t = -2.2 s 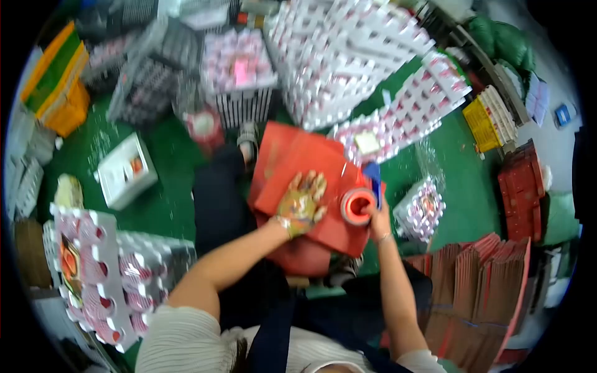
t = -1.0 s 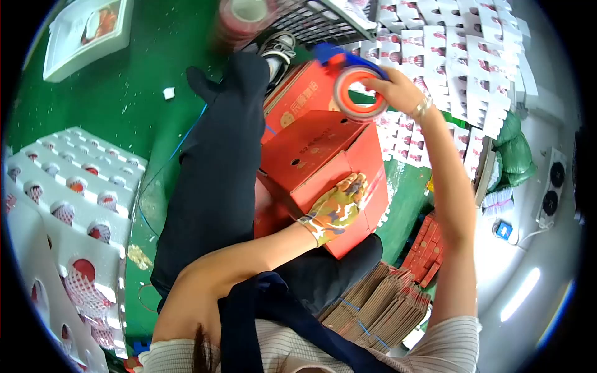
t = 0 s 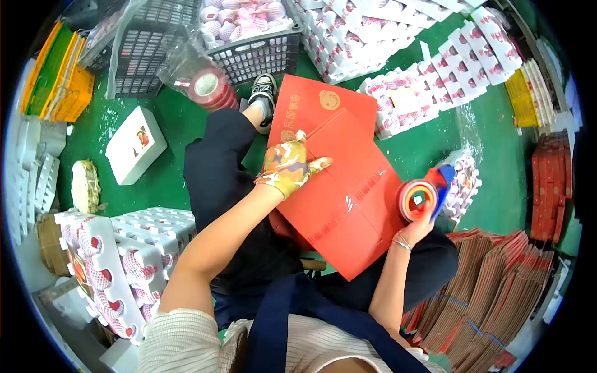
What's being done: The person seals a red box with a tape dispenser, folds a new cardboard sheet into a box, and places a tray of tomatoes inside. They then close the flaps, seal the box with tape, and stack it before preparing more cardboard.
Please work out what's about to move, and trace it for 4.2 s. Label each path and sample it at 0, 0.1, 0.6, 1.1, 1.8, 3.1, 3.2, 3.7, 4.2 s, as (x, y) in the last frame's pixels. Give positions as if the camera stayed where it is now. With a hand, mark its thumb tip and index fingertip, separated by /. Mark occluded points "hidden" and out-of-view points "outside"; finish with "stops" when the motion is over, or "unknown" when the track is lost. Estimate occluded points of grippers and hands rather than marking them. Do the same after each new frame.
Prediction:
red cardboard box: (340, 194) (341, 194) (333, 195) (325, 193) (309, 180) (316, 186) (312, 181) (313, 178) (309, 181)
blue tape dispenser with red roll: (424, 194) (425, 193) (422, 180) (357, 154) (284, 123) (265, 97) (258, 102) (286, 120) (280, 125)
left hand: (326, 163)/(299, 139) (328, 157)/(304, 142) (319, 142)/(301, 143) (323, 205)/(327, 183) (322, 201)/(327, 175) (327, 198)/(329, 176) (327, 199)/(329, 177) (327, 198)/(328, 172) (324, 195)/(326, 172)
right hand: (428, 204)/(427, 199) (429, 202)/(428, 198) (424, 189)/(432, 180) (363, 165)/(364, 151) (273, 114)/(276, 108) (254, 85)/(262, 72) (244, 95)/(256, 85) (269, 123)/(282, 114) (269, 125)/(281, 116)

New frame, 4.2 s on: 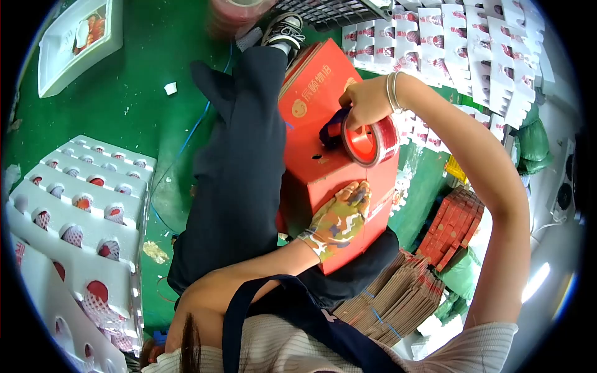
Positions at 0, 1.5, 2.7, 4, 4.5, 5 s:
red cardboard box: (340, 194) (385, 227) (379, 224) (387, 232) (382, 238) (386, 244)
blue tape dispenser with red roll: (362, 137) (388, 235) (397, 252) (389, 256) (387, 268) (369, 272)
left hand: (357, 217)/(364, 195) (350, 218)/(354, 214) (368, 190)/(377, 173) (362, 227)/(384, 205) (355, 244)/(379, 225) (354, 256)/(375, 244)
right hand: (354, 131)/(359, 120) (380, 254)/(396, 227) (385, 264)/(397, 244) (373, 271)/(389, 248) (372, 276)/(386, 255) (356, 276)/(371, 263)

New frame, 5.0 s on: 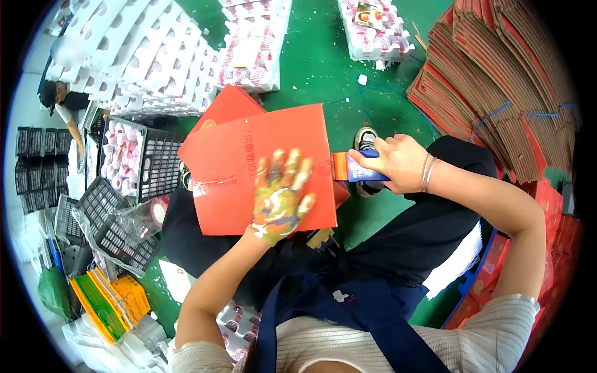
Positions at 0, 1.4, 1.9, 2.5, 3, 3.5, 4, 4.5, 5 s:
red cardboard box: (263, 170) (275, 160) (252, 170) (215, 137) (230, 157) (224, 153) stops
blue tape dispenser with red roll: (360, 168) (345, 164) (381, 133) (289, 47) (342, 77) (382, 117) stops
foam tray of tomatoes: (375, 23) (375, 23) (375, 23) (375, 23) (375, 23) (375, 23) (373, 33) (350, 30) (186, 165)
left hand: (308, 193)/(301, 157) (323, 187)/(321, 175) (390, 192)/(392, 198) (131, 160)/(154, 137) (182, 184)/(184, 179) (153, 120)/(147, 113) (331, 0)/(325, 2) outside (116, 139)/(122, 136)
right hand: (382, 176)/(354, 153) (358, 164)/(338, 155) (392, 130)/(396, 128) (311, 90)/(275, 68) (350, 81)/(358, 76) (385, 62)/(401, 64) (391, 59)/(390, 62) (393, 62)/(393, 57) (213, 197)/(218, 184)

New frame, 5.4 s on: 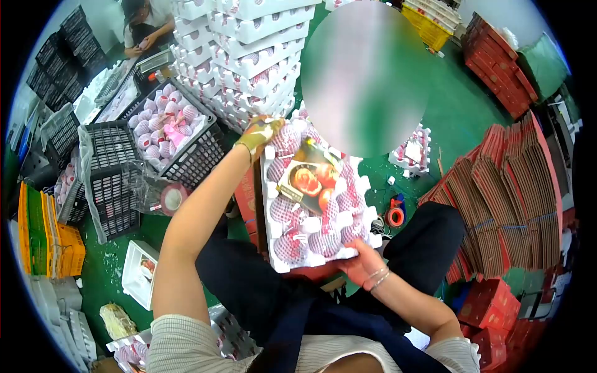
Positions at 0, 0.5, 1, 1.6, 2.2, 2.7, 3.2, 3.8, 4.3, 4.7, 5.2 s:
red cardboard box: (261, 219) (261, 219) (261, 219) (261, 219) (261, 219) (261, 219) (261, 219) (298, 204) (290, 198) (284, 203) (293, 200)
foam tray of tomatoes: (315, 191) (314, 198) (306, 198) (297, 180) (308, 180) (310, 166) (309, 176) (301, 202) (301, 202) (301, 202) hidden
left hand: (282, 120)/(283, 120) (275, 141)/(276, 142) (273, 138)/(274, 139) (259, 133)/(261, 133) (272, 123)/(271, 123) (273, 127)/(266, 130) (272, 152)/(259, 142) (265, 174)/(252, 154) (289, 214)/(286, 199) (288, 214)/(287, 198) (295, 186)/(288, 168)
right hand: (346, 241)/(339, 237) (343, 232)/(336, 241) (344, 227)/(346, 206) (312, 210)/(312, 206) (334, 192)/(331, 189) (332, 177)/(328, 173) (322, 189)/(322, 187) (302, 264)/(304, 245) (293, 217)/(300, 198) (319, 188)/(325, 180) (302, 207)/(307, 188)

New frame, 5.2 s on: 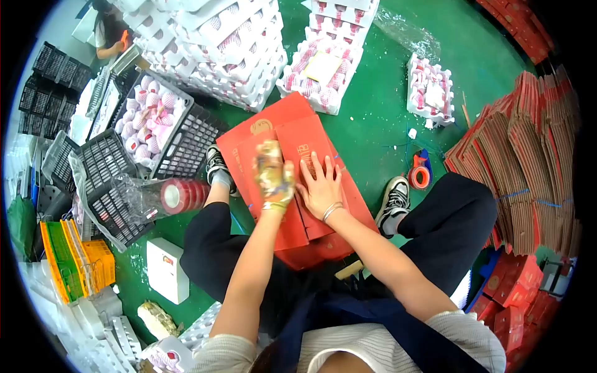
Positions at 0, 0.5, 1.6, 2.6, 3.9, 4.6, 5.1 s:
red cardboard box: (291, 182) (301, 177) (338, 171) (318, 188) stops
blue tape dispenser with red roll: (420, 171) (420, 171) (420, 171) (240, 165) (230, 174) (238, 184) (223, 184)
left hand: (290, 165)/(278, 144) (289, 127)/(277, 130) (333, 195)/(321, 171) (321, 191)/(313, 172) (320, 186)/(315, 172) (323, 189)/(311, 171) (318, 189)/(308, 171)
right hand: (304, 188)/(306, 164) (311, 237)/(329, 227) (369, 159)/(396, 151) (239, 153)/(228, 154) (221, 167)/(230, 165) (238, 176)/(245, 168) (220, 173)/(227, 167)

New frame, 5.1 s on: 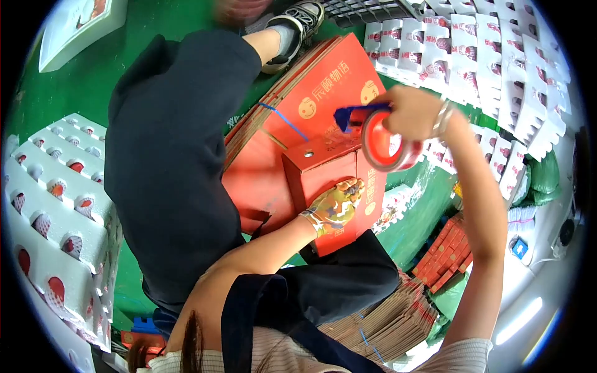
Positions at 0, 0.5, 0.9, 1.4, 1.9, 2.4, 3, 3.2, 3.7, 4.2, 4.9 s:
red cardboard box: (336, 191) (335, 190) (334, 189) (337, 190) (335, 191) (339, 196) (363, 208) (362, 203) (358, 206) (362, 219) (352, 200)
blue tape dispenser with red roll: (381, 135) (353, 136) (368, 143) (359, 123) (369, 152) (372, 178) (371, 212) (375, 214) (371, 250) (369, 262) (348, 231)
right hand: (391, 122)/(376, 108) (354, 123)/(356, 123) (368, 131)/(368, 125) (348, 116)/(359, 111) (377, 145)/(381, 139) (375, 202)/(385, 166) (372, 233)/(381, 206) (372, 232)/(383, 205) (366, 262)/(375, 246) (364, 270)/(371, 258) (345, 231)/(347, 229)

